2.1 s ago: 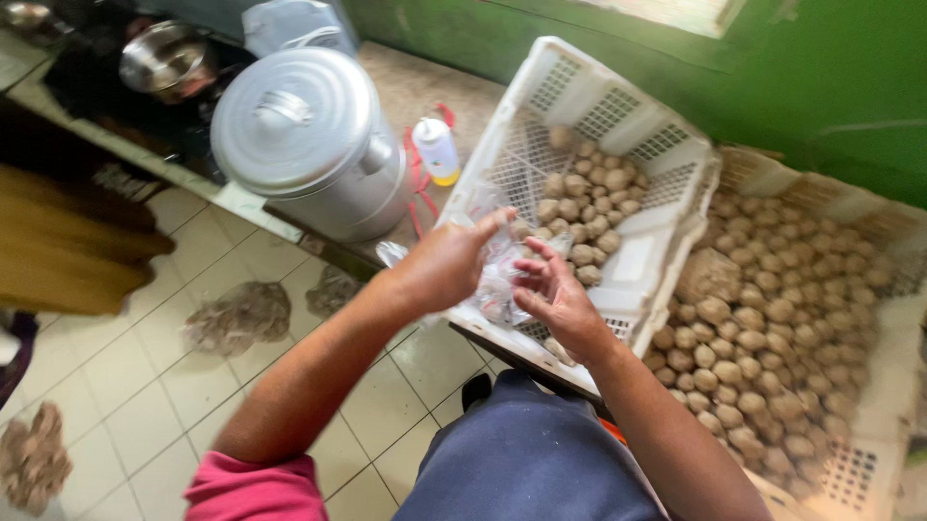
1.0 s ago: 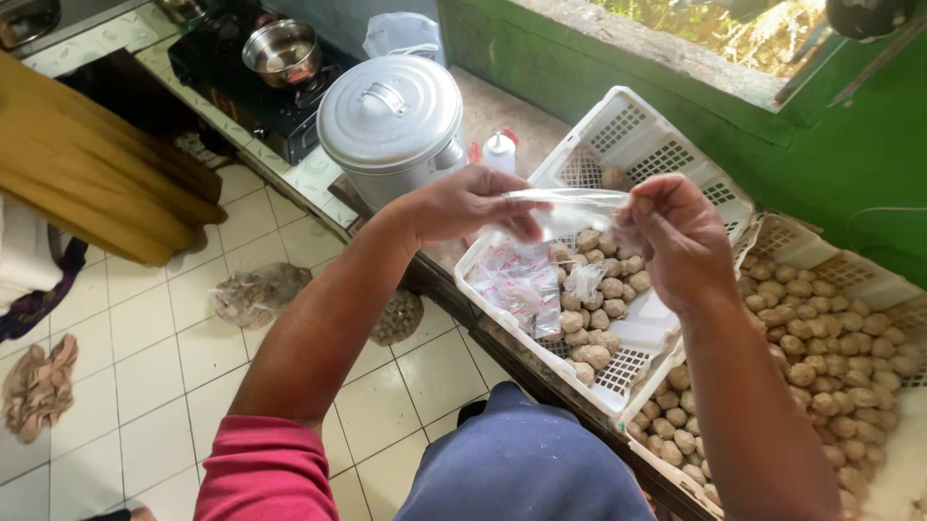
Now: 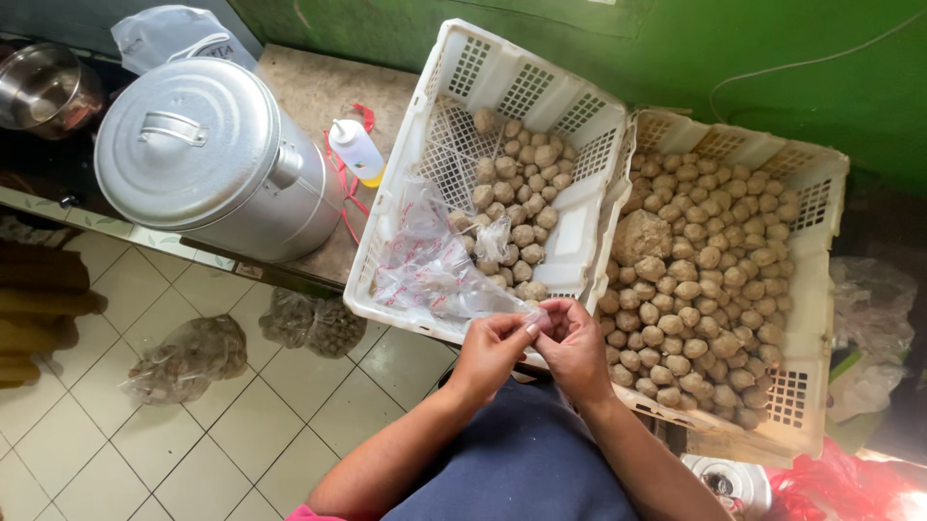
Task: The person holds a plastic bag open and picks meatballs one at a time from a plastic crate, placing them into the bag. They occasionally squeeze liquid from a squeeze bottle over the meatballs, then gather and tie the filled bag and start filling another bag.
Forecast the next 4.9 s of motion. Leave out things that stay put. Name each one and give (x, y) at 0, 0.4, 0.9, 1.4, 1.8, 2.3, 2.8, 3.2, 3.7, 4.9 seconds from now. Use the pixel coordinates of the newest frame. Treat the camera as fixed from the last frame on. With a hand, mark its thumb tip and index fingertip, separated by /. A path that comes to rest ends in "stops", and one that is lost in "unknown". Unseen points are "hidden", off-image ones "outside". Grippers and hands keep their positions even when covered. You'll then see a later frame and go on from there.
left hand: (536, 323)/(544, 319) (516, 291)/(524, 294) (541, 302)/(544, 297) (547, 308)/(548, 310) (559, 308)/(552, 278) (560, 329)/(553, 295) (529, 335)/(532, 327) (523, 347)/(528, 340) (555, 333)/(558, 325) (541, 323)/(546, 308)
right hand: (530, 327)/(538, 308) (532, 321)/(537, 312) (551, 304)/(548, 297) (507, 333)/(499, 308) (592, 310)/(562, 251) (594, 283)/(564, 263) (595, 290)/(539, 255) (607, 290)/(550, 261) (623, 259)/(557, 242) (549, 245)/(553, 198)

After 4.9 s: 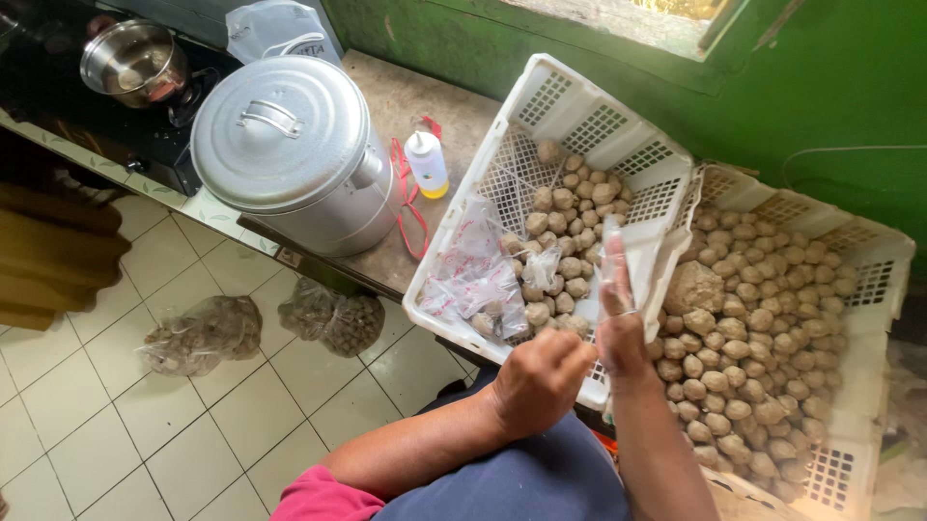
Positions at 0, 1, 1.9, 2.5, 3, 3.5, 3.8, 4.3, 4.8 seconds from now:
left hand: (583, 360)/(592, 347) (569, 355)/(581, 340) (586, 328)/(592, 309) (624, 349)/(629, 327) (594, 402)/(603, 384) (532, 363)/(521, 358) (535, 352)/(529, 343) (492, 294)/(501, 279) (488, 317)/(498, 302)
right hand: (600, 283)/(604, 236) (635, 291)/(592, 235) (675, 278)/(635, 219) (623, 284)/(640, 243) (682, 396)/(747, 340) (730, 322)/(752, 252) (721, 295)/(756, 265) (685, 378)/(710, 341) (545, 307)/(561, 252)

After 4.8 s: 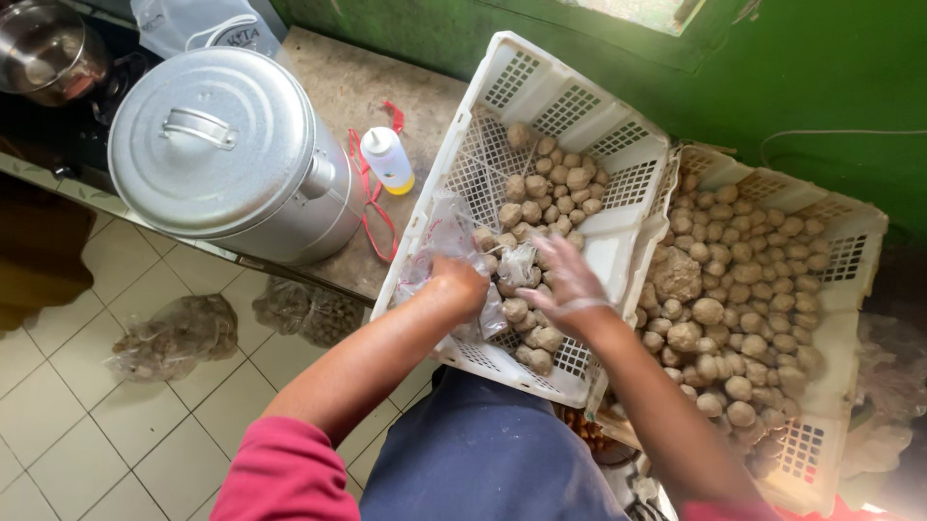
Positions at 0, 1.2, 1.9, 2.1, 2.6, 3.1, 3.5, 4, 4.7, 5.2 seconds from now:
squeeze bottle with yellow liquid: (388, 159) (379, 163) (478, 157) (606, 279) (567, 376) (505, 407) (519, 396) (491, 394) (593, 337) (597, 272)
large meatball: (674, 274) (674, 274) (674, 274) (674, 274) (674, 274) (669, 274) (673, 277) (561, 186) (499, 192) (499, 192)
clear plastic bag with red print: (446, 268) (467, 267) stops
left hand: (468, 307)/(477, 290) (402, 167)/(362, 126) (474, 194)/(445, 142) (562, 310)/(575, 242) (548, 398)/(547, 336) (512, 425)/(488, 365) (526, 417)/(511, 356) (509, 414)/(490, 357) (545, 350)/(576, 307) (573, 274)/(591, 253)
right hand: (525, 296)/(538, 238) (703, 389)/(772, 357) (674, 241)/(705, 223) (653, 345)/(680, 310) (615, 270)/(651, 235) (628, 272)/(645, 240) (659, 276)/(649, 248) (567, 170)/(545, 156) (706, 334)/(751, 286) (678, 274)/(670, 262)

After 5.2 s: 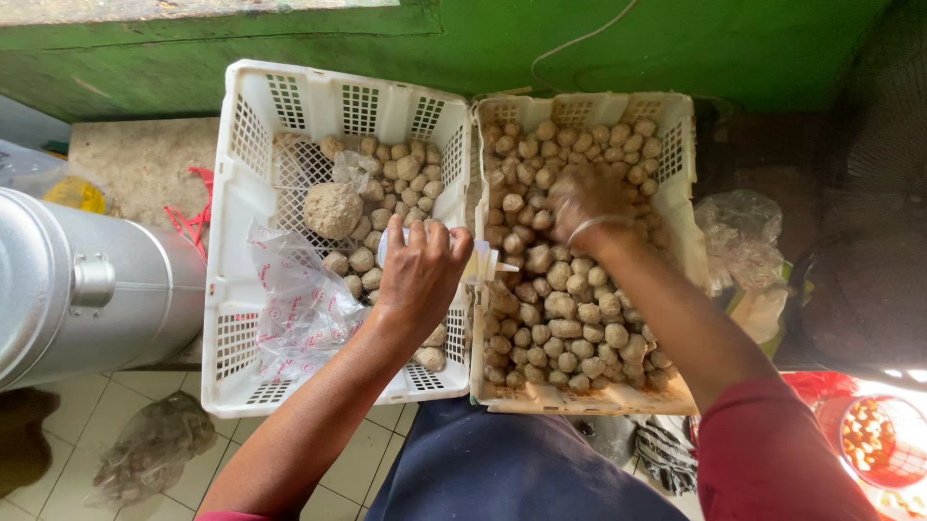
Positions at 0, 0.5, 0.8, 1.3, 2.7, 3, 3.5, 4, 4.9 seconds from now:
squeeze bottle with yellow liquid: (439, 256) (458, 231) (523, 196) (527, 244) (441, 389) (444, 402) (440, 404) (443, 411) (449, 380)
left hand: (442, 258)/(450, 233) (466, 244)/(478, 210) (547, 213)/(537, 193) (524, 270)/(541, 241) (464, 404)/(432, 348) (468, 415)/(434, 362) (468, 415)/(429, 360) (469, 426)/(435, 374) (461, 407)/(442, 347)
right hand: (554, 215)/(546, 206) (572, 276)/(588, 233) (617, 356)/(629, 320) (659, 387)/(678, 364) (538, 312)/(536, 266) (491, 164)/(507, 121) (555, 310)/(537, 272) (515, 194)/(549, 174) (599, 253)/(641, 250)

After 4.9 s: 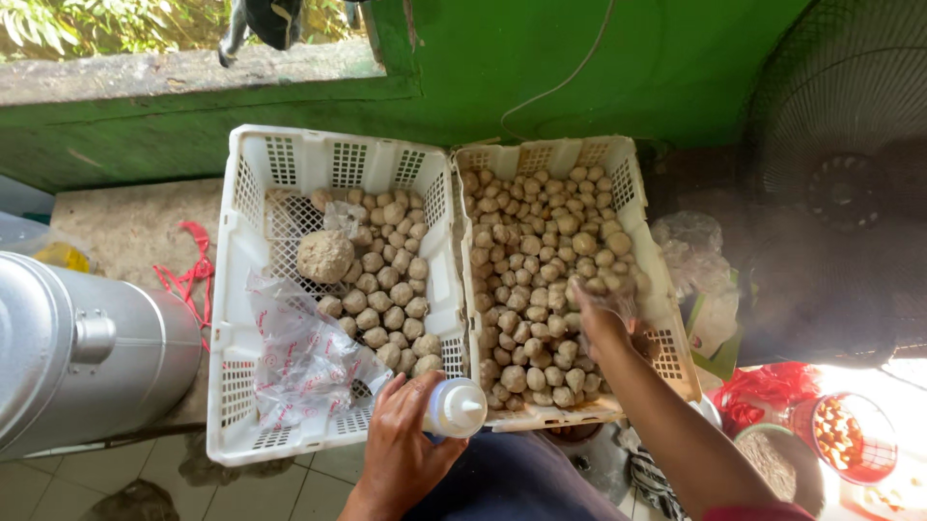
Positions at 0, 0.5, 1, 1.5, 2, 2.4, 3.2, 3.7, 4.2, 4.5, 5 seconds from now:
squeeze bottle with yellow liquid: (450, 407) (443, 430) (440, 426) (444, 439) (446, 444) (461, 436) (498, 386) (486, 318) (509, 276) (518, 255) (526, 215)
left hand: (464, 433)/(442, 374) (460, 452)/(428, 392) (458, 448)/(423, 389) (466, 455)/(425, 403) (467, 461)/(427, 410) (480, 455)/(447, 398) (490, 409)/(493, 354) (484, 350)/(485, 293) (510, 277)/(529, 252) (534, 276)/(541, 245) (536, 222)/(531, 204)
right hand: (573, 277)/(609, 273) (497, 260)/(504, 223) (561, 340)/(539, 316) (517, 412)/(489, 398) (549, 273)/(543, 245) (584, 388)/(555, 378) (626, 314)/(623, 322) (593, 297)/(594, 300) (458, 356)/(474, 312) (502, 392)/(508, 363) (586, 353)/(599, 330)

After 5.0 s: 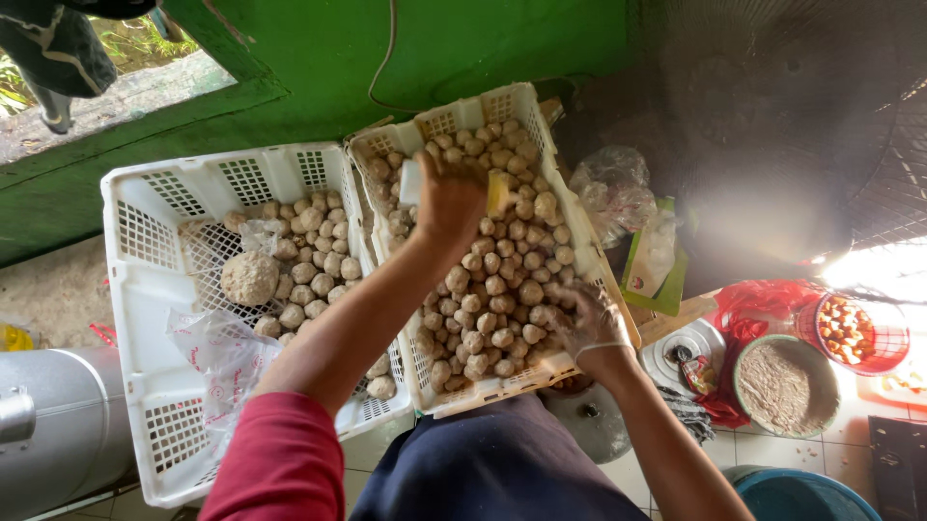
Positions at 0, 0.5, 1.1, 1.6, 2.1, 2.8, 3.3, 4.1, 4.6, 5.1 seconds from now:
squeeze bottle with yellow liquid: (453, 187) (288, 298) (237, 437) (231, 399) (195, 259) (188, 249) (197, 229) (36, 260) (100, 257) (85, 264)
left hand: (466, 191)/(456, 174) (340, 293)/(300, 279) (325, 416)/(257, 393) (301, 408)/(259, 362) (257, 242)/(235, 231) (242, 230)/(205, 206) (254, 215)/(185, 199) (74, 218)/(11, 235) (160, 214)/(44, 253) (243, 416)/(188, 395)
right hand: (545, 311)/(555, 285) (448, 209)/(484, 153) (366, 290)/(356, 256) (395, 353)/(398, 337) (538, 298)/(537, 283) (350, 355)/(333, 299) (350, 376)/(344, 315) (515, 268)/(527, 248) (549, 308)/(558, 290) (472, 234)/(473, 187)

